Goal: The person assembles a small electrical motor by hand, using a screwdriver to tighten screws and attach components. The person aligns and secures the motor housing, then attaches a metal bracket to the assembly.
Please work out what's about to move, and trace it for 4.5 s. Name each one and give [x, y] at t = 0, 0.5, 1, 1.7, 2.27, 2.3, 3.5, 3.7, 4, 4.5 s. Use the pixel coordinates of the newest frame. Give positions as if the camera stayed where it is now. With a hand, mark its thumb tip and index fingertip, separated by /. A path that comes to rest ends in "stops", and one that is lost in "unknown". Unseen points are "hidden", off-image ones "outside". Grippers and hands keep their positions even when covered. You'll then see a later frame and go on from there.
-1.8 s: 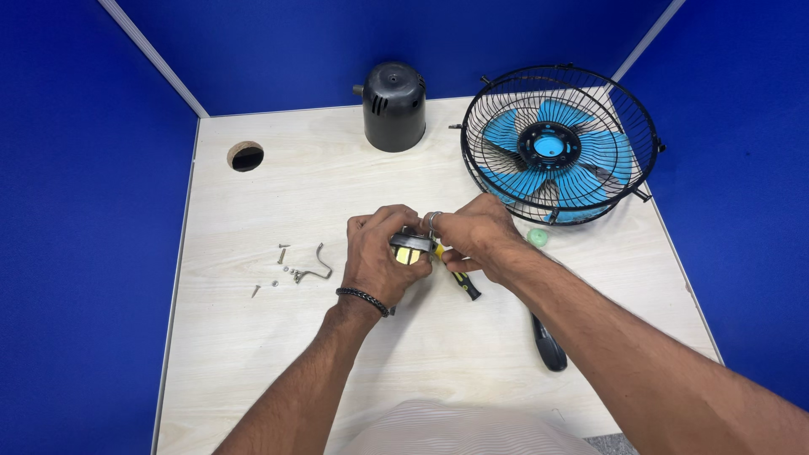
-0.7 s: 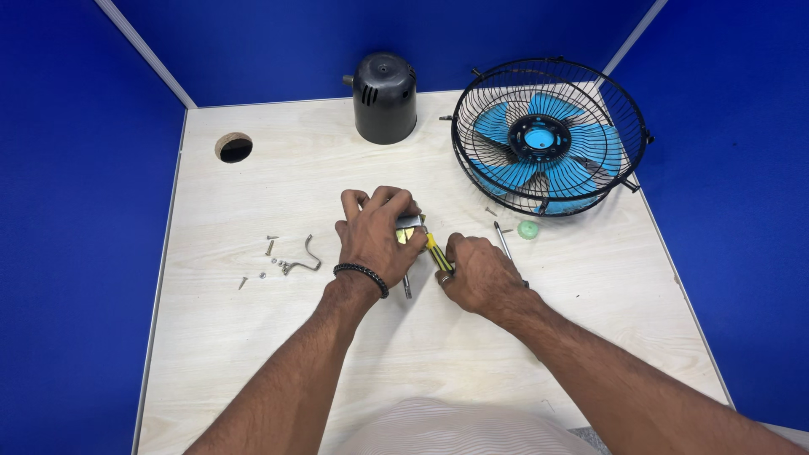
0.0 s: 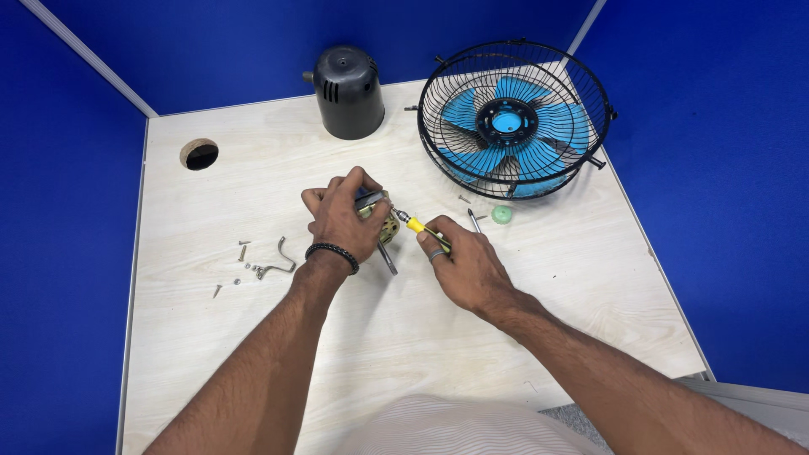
yellow and black screwdriver: [426, 235] [418, 232] [413, 228] [404, 221] [406, 223] [406, 223] [401, 220] [399, 220] [403, 222] [411, 232]
left hand: [387, 205]/[380, 197] [385, 204]/[380, 195] [384, 202]/[380, 191] [384, 200]/[380, 194] [383, 201]/[380, 193] [383, 201]/[380, 192] [384, 208]/[385, 200] [385, 208]/[385, 200] [385, 204]/[385, 199] [371, 198]/[386, 197]
right hand: [422, 237]/[429, 245] [415, 236]/[417, 224] [414, 244]/[426, 232] [407, 228]/[417, 231] [399, 231]/[413, 229] [398, 231]/[412, 229] [404, 237]/[418, 241] [402, 227]/[410, 249] [401, 231]/[411, 242] [406, 242]/[412, 238]

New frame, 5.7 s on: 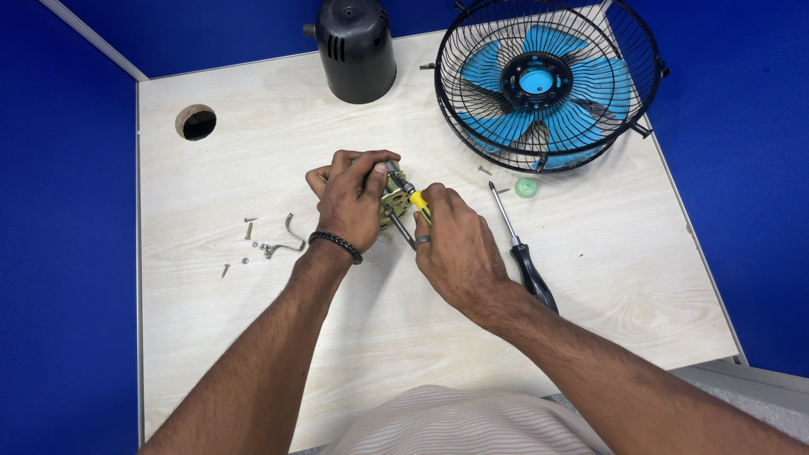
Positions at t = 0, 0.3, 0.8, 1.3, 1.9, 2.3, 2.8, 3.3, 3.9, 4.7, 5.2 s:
yellow and black screwdriver: [422, 207] [422, 208] [422, 206] [423, 208] [424, 208] [423, 207] [420, 203] [420, 201] [412, 197] [440, 226] [438, 230]
left hand: [380, 164]/[398, 166] [378, 166]/[398, 167] [378, 167]/[398, 168] [378, 167]/[397, 169] [379, 167]/[397, 169] [380, 167]/[398, 169] [386, 174]/[398, 170] [384, 173]/[398, 168] [381, 172]/[395, 170] [372, 180]/[353, 159] [405, 231]/[358, 185]
right hand: [421, 222]/[431, 203] [420, 221]/[430, 205] [422, 220]/[431, 207] [421, 221]/[430, 205] [422, 223]/[431, 208] [419, 219]/[428, 204] [418, 218]/[429, 208] [412, 208]/[423, 206] [410, 202]/[409, 219] [444, 248]/[452, 229] [443, 257]/[454, 229]

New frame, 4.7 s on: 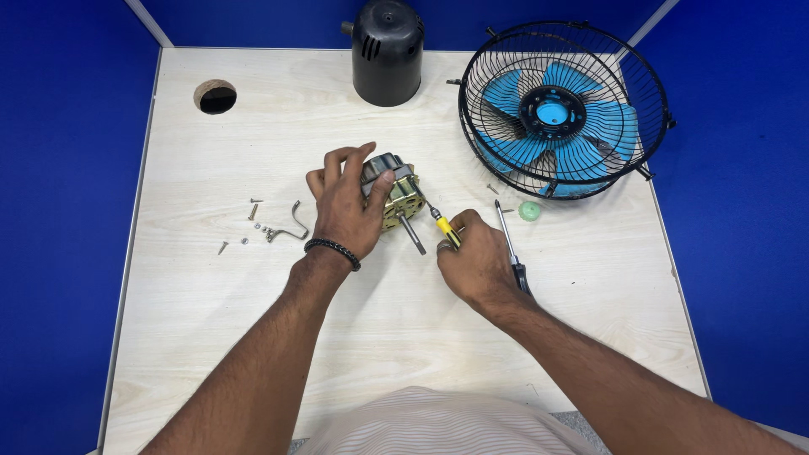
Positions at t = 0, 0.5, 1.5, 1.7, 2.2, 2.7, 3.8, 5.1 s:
small metal fan motor with shaft: [393, 190] [396, 199] [381, 176] [378, 175] [373, 177] [377, 184] [387, 200] [385, 204]
yellow and black screwdriver: [446, 229] [444, 233] [445, 235] [446, 236] [445, 235] [445, 236] [461, 258] [461, 258]
left hand: [390, 174]/[373, 151] [415, 228]/[374, 177] [369, 168]/[375, 198] [357, 161]/[371, 192] [366, 174]/[368, 194] [380, 179]/[383, 201] [387, 217]/[379, 237] [232, 212]/[237, 210]
right hand: [448, 250]/[456, 234] [445, 259]/[459, 235] [445, 255]/[459, 234] [445, 256]/[459, 235] [447, 256]/[459, 235] [442, 257]/[455, 225] [374, 293]/[376, 283] [267, 221]/[266, 218]

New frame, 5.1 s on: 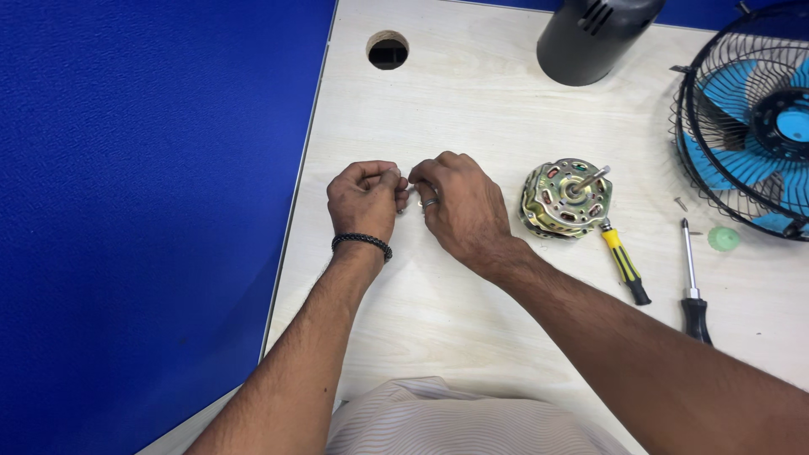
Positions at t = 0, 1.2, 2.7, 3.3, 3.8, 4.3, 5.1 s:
small metal fan motor with shaft: [565, 198] [575, 209] [551, 243] [557, 240] [558, 230] [551, 218] [534, 233]
long metal bolt: [407, 188] [605, 235] hidden hidden hidden hidden hidden
left hand: [391, 173]/[394, 171] [589, 252]/[582, 172] [552, 280]/[567, 208] [575, 258]/[571, 211] [579, 246]/[570, 217] [579, 228]/[563, 192] [566, 223]/[546, 205]
right hand: [425, 189]/[421, 185] [613, 246]/[611, 235] [581, 234]/[578, 211] [580, 239]/[577, 205] [587, 231]/[571, 201] [555, 153]/[542, 149] [428, 164]/[433, 149]

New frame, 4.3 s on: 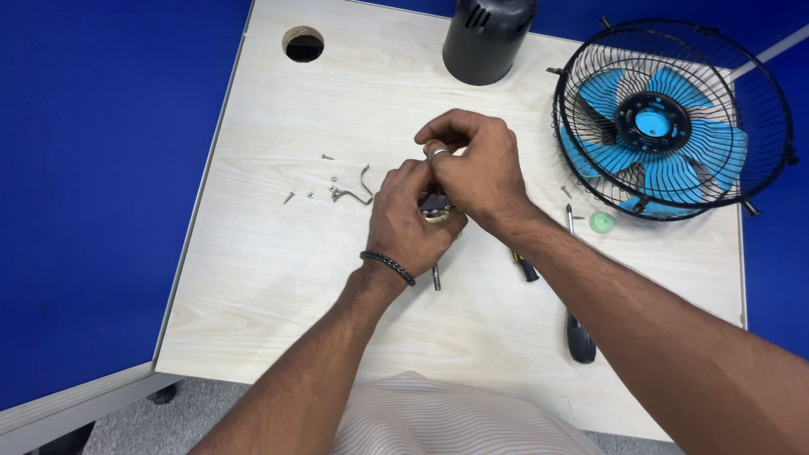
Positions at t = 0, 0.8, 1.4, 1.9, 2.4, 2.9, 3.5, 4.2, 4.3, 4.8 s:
small metal fan motor with shaft: [435, 207] [431, 225] [432, 223] [432, 222] [440, 222] [448, 223] [437, 215] [447, 204] stops
left hand: [461, 216]/[445, 184] [457, 214]/[441, 198] [469, 204]/[448, 186] [456, 215]/[444, 179] [462, 208]/[449, 191] [471, 223]/[451, 205] [460, 218]/[441, 204] [460, 215]/[458, 192] stops
right hand: [434, 149]/[425, 145] [334, 164]/[340, 149] [343, 179]/[342, 158] [353, 171]/[345, 166] [353, 174]/[343, 172] [351, 175]/[342, 175] [358, 153]/[348, 149] [483, 202]/[481, 200] [484, 205]/[477, 200] [479, 197]/[473, 193]

